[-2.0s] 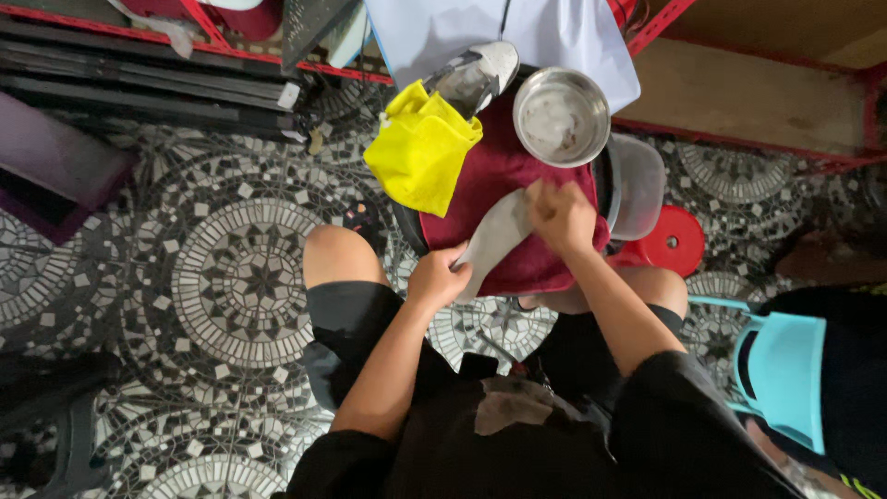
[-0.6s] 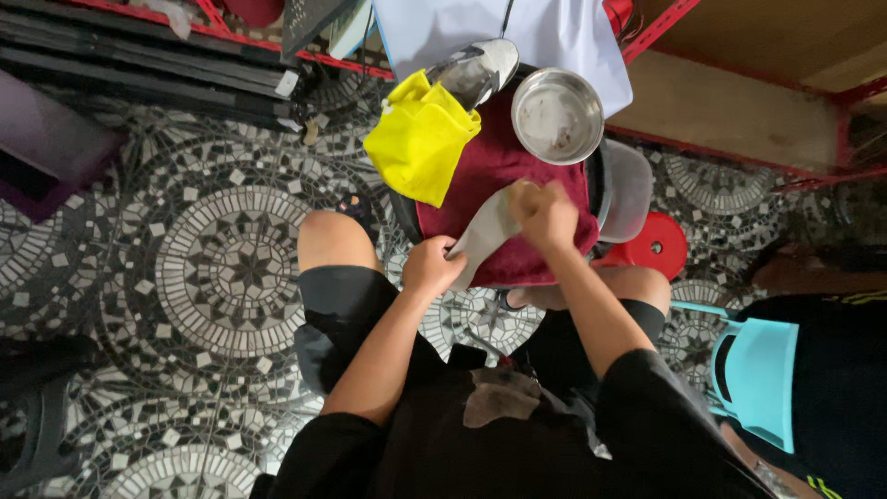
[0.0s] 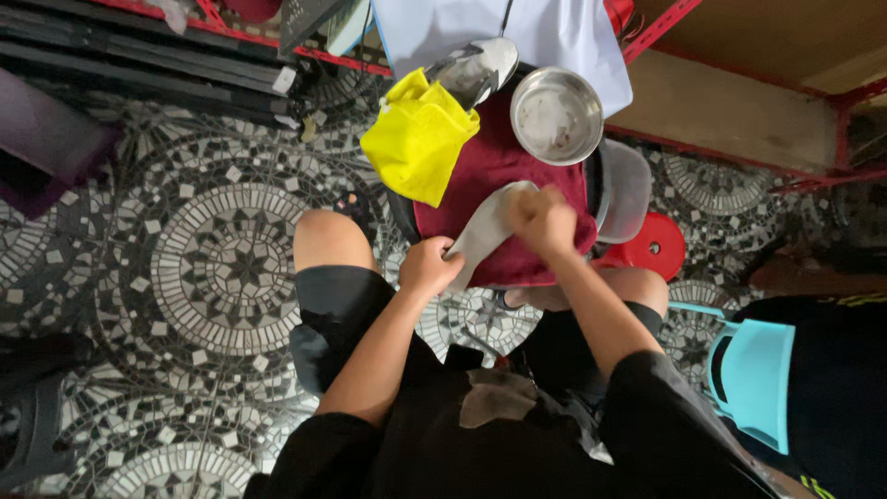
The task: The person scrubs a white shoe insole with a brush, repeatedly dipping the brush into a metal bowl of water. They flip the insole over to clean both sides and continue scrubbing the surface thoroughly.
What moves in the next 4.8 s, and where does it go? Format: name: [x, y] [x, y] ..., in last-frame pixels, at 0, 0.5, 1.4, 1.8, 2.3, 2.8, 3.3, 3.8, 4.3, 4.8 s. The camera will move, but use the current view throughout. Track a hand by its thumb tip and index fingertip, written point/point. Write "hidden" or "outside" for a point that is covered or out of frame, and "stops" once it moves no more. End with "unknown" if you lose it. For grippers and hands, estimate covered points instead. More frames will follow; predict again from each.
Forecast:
white shoe insole: [484, 231] [483, 233] [474, 240] [466, 238] [474, 240] stops
wooden scrub brush: [516, 208] [500, 218] [549, 201] [476, 238] [513, 198] [506, 208] [488, 232] [503, 218] [517, 197] [497, 222]
left hand: [465, 258]/[456, 248] [465, 259]/[458, 249] [446, 265]/[442, 267] [450, 261]/[441, 271] [450, 260]/[442, 269] stops
right hand: [514, 216]/[526, 198] [504, 219]/[514, 206] [550, 198]/[564, 197] [472, 254]/[480, 217] [502, 215]/[521, 186] [497, 215]/[518, 206] [497, 231]/[509, 222] [501, 224]/[509, 206] [512, 215]/[524, 206] [495, 218]/[508, 206]

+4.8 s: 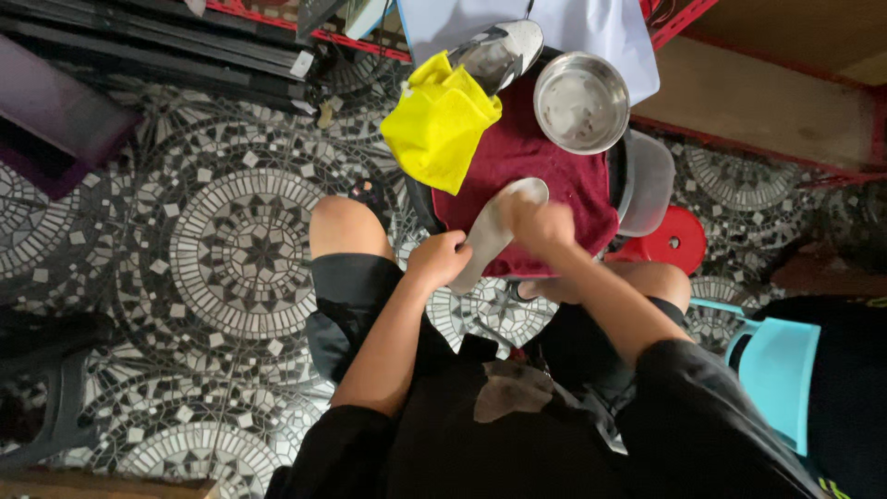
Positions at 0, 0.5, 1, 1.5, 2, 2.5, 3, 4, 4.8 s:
wooden scrub brush: [514, 211] [488, 223] [540, 184] [537, 186] [488, 225] [504, 205] [543, 184] [483, 229] [527, 187]
right hand: [512, 206]/[525, 195] [503, 220]/[505, 205] [533, 198]/[545, 186] [527, 200]/[541, 190] [510, 222]/[513, 213] [505, 213]/[520, 209] [542, 201]/[549, 183] [502, 229]/[510, 226] [520, 202]/[526, 188]

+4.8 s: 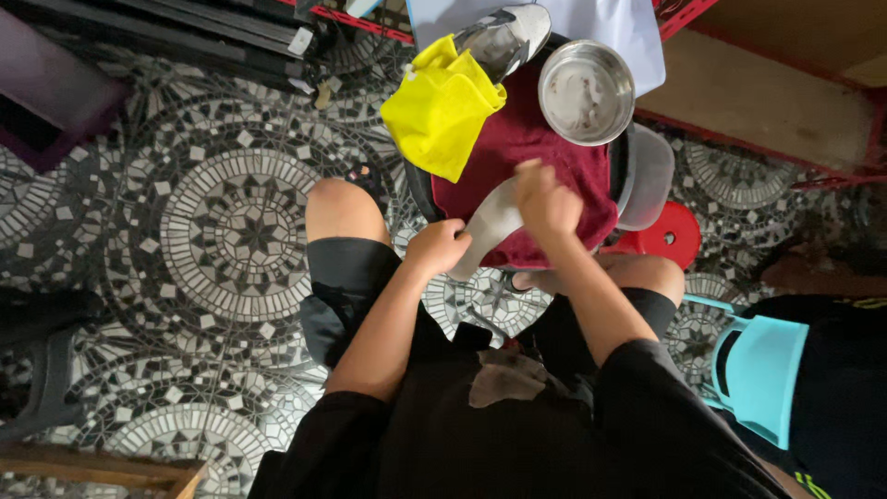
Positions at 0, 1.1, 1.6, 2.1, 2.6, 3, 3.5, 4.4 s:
wooden scrub brush: [528, 180] [544, 194] [539, 193] [523, 227] [514, 231] [560, 200] [527, 186] [599, 70]
right hand: [521, 195]/[528, 181] [530, 209]/[552, 200] [533, 203]/[560, 192] [519, 237]/[523, 210] [509, 238]/[520, 208] [560, 192]/[572, 197] [513, 197]/[530, 162] [588, 80]/[605, 67]

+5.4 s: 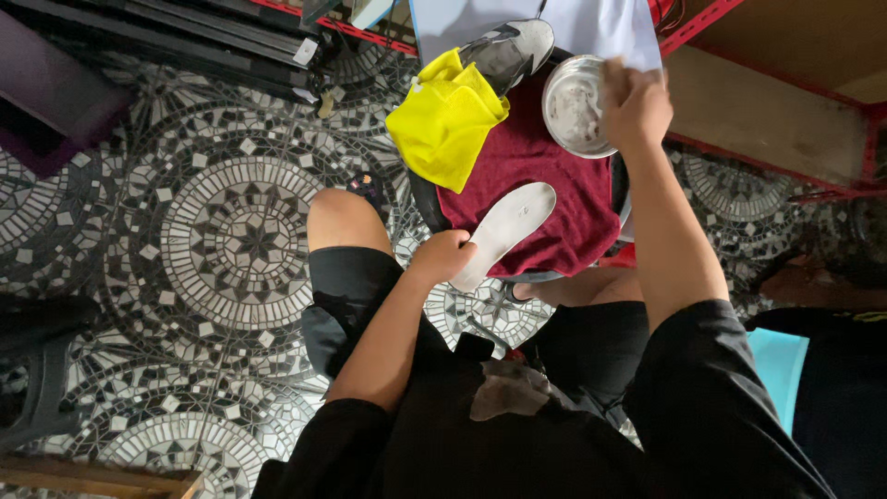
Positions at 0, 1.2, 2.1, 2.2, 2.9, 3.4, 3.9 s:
wooden scrub brush: [614, 82] [540, 198] [551, 190] [512, 223] [555, 196] [501, 235] [501, 221]
right hand: [609, 70]/[636, 82] [526, 208]/[535, 220] [539, 205]/[550, 210] [505, 236]/[516, 214] [541, 212]/[557, 195] [507, 232]/[517, 221] [503, 228]/[512, 219]

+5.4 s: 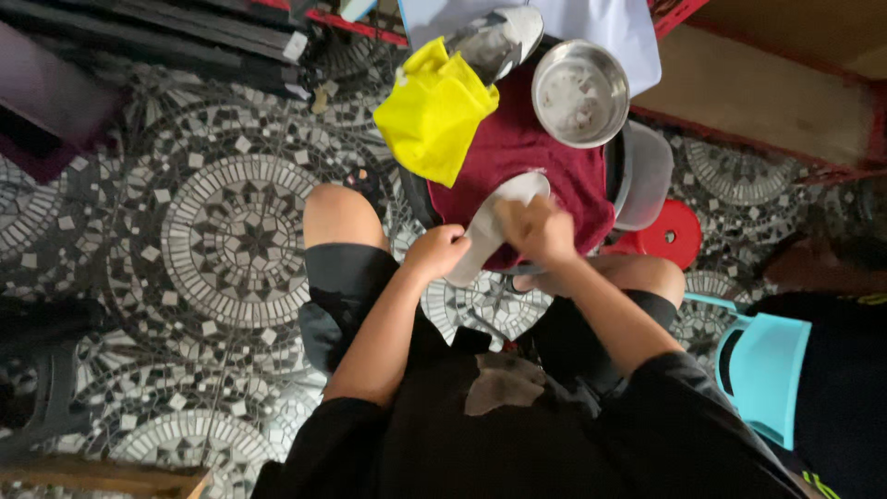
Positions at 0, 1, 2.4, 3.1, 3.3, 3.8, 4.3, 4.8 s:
wooden scrub brush: [510, 218] [521, 203] [495, 233] [547, 186] [509, 217] [499, 208] [544, 172] [590, 169]
right hand: [509, 225]/[520, 206] [519, 211]/[529, 203] [502, 231]/[512, 219] [527, 210]/[543, 195] [512, 218]/[524, 209] [505, 217]/[514, 202] [529, 191]/[539, 183] [577, 185]/[591, 174]

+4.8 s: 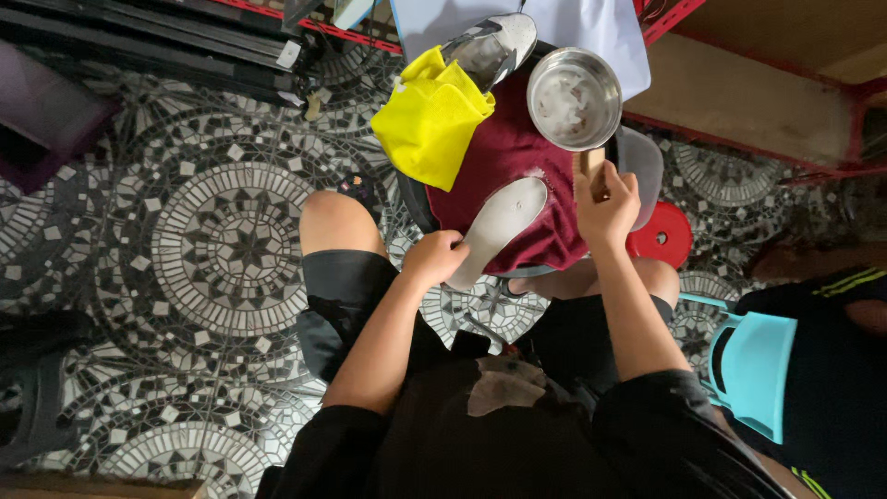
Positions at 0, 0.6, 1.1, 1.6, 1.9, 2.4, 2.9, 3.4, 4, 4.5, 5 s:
wooden scrub brush: [589, 171] [521, 203] [532, 188] [500, 219] [498, 224] [496, 210] [533, 182] [493, 224] [491, 234] [510, 209] [542, 182]
right hand: [576, 186]/[590, 175] [516, 217]/[526, 193] [522, 195]/[527, 207] [499, 212]/[512, 211] [501, 215]/[512, 215] [494, 220]/[505, 211] [517, 197]/[535, 195] [504, 219]/[520, 228] [501, 233]/[512, 229] [508, 215]/[518, 208] [523, 203]/[537, 200]

